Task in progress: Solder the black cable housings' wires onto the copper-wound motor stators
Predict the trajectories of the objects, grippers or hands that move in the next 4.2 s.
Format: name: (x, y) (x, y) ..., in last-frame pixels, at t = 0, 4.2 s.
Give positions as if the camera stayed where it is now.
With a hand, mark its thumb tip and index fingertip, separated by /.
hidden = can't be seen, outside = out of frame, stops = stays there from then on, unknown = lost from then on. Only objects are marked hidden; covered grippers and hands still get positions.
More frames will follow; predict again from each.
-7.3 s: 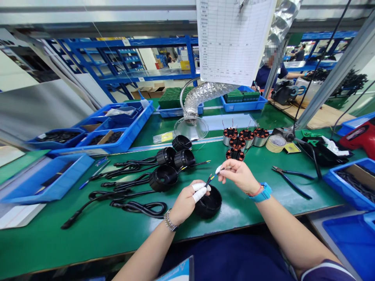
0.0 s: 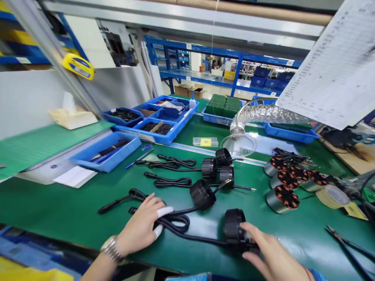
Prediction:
black round housing with power cable: (235, 227) (29, 225)
black round housing with power cable: (202, 194) outside
right hand: (252, 249)/(242, 225) (231, 238)/(225, 223)

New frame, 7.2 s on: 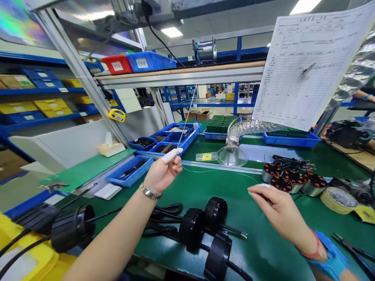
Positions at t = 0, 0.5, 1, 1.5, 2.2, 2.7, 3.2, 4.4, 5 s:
copper-wound motor stator: hidden (279, 203) (279, 203) (279, 203) (276, 203) (257, 197) stops
thin silver solder wire: (202, 170) (205, 201) (232, 212) (239, 213) (211, 173) (227, 188) (237, 186) (247, 181) (247, 184)
left hand: (182, 153)/(185, 152) (165, 173)/(163, 179) (221, 217)/(227, 194) (223, 210)/(229, 212) (217, 182)/(217, 175) (231, 203)/(230, 196) (242, 198)/(239, 195) (246, 180)/(242, 182) (253, 178)/(248, 181)
right hand: (250, 196)/(243, 190) (260, 224)/(257, 234) (260, 232)/(256, 236) (258, 221)/(255, 225) (285, 218)/(284, 205) (281, 212)/(279, 205) unknown

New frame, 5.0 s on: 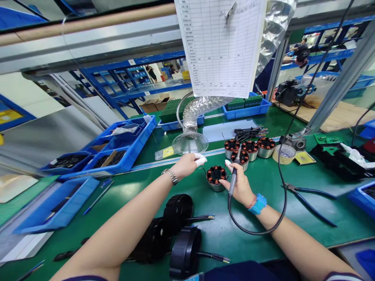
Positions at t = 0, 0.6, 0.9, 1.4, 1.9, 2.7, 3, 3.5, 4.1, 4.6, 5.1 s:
black round housing with power cable: (178, 212) (178, 212) (178, 212) (178, 212) (178, 212) (171, 184) (185, 204) (175, 212) (174, 206) (176, 208) (173, 216)
soldering iron: (234, 175) (233, 176) (234, 175) (255, 171) (252, 175) (247, 180) (216, 187) (210, 193) (212, 199) (214, 202) (213, 195)
thin silver solder wire: (204, 169) (221, 162) (224, 155) (200, 165) (171, 176) (172, 167) (148, 177) (164, 177) (184, 176) (191, 180) (163, 175)
left hand: (208, 161)/(206, 165) (222, 160)/(219, 164) (224, 159)/(222, 163) (230, 174)/(227, 177) (226, 169)/(227, 177) (176, 179)/(177, 178) (197, 201)/(197, 196) (197, 201)/(200, 199) (183, 186)/(189, 174) (189, 189)/(195, 188) (197, 203)/(196, 201)
right hand: (221, 182)/(229, 166) (222, 182)/(226, 166) (223, 181)/(227, 166) (242, 175)/(250, 162) (239, 179)/(246, 167) (232, 184)/(238, 174) (209, 195)/(206, 189) (208, 197)/(198, 195) (207, 204)/(199, 199) (208, 212)/(201, 202) (203, 203)/(204, 190)

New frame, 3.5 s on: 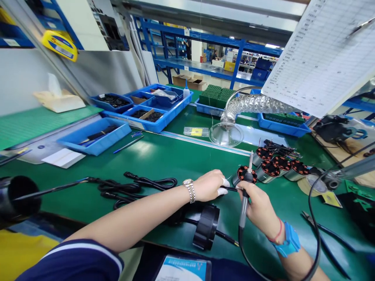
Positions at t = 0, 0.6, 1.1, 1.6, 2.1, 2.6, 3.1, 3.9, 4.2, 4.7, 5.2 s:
black round housing with power cable: (211, 193) (218, 187) (219, 190) (220, 196) (218, 198) (218, 197) (221, 190) (216, 190) (218, 189) (220, 183) (226, 183)
soldering iron: (247, 191) (250, 198) (252, 201) (254, 195) (253, 195) (256, 193) (248, 198) (245, 184) (247, 183) (250, 185) (257, 196)
thin silver solder wire: (206, 156) (225, 164) (228, 171) (208, 154) (210, 159) (210, 158) (233, 178) (229, 181) (229, 177) (230, 171) (234, 174)
left hand: (227, 192)/(227, 191) (222, 173)/(229, 164) (225, 178)/(228, 179) (235, 195)/(232, 192) (236, 196)/(233, 195) (233, 192)/(230, 198) (230, 179)/(225, 187) (229, 183)/(226, 188) (228, 178)/(225, 183) (228, 170)/(223, 177) (231, 174)/(226, 181)
right hand: (242, 194)/(235, 188) (241, 200)/(239, 192) (241, 207)/(241, 197) (239, 197)/(246, 187) (239, 195)/(242, 188) (237, 191)/(247, 184) (235, 192)/(240, 186) (234, 185)/(235, 177) (237, 181)/(240, 175) (242, 186)/(242, 180) (248, 196)/(245, 190)

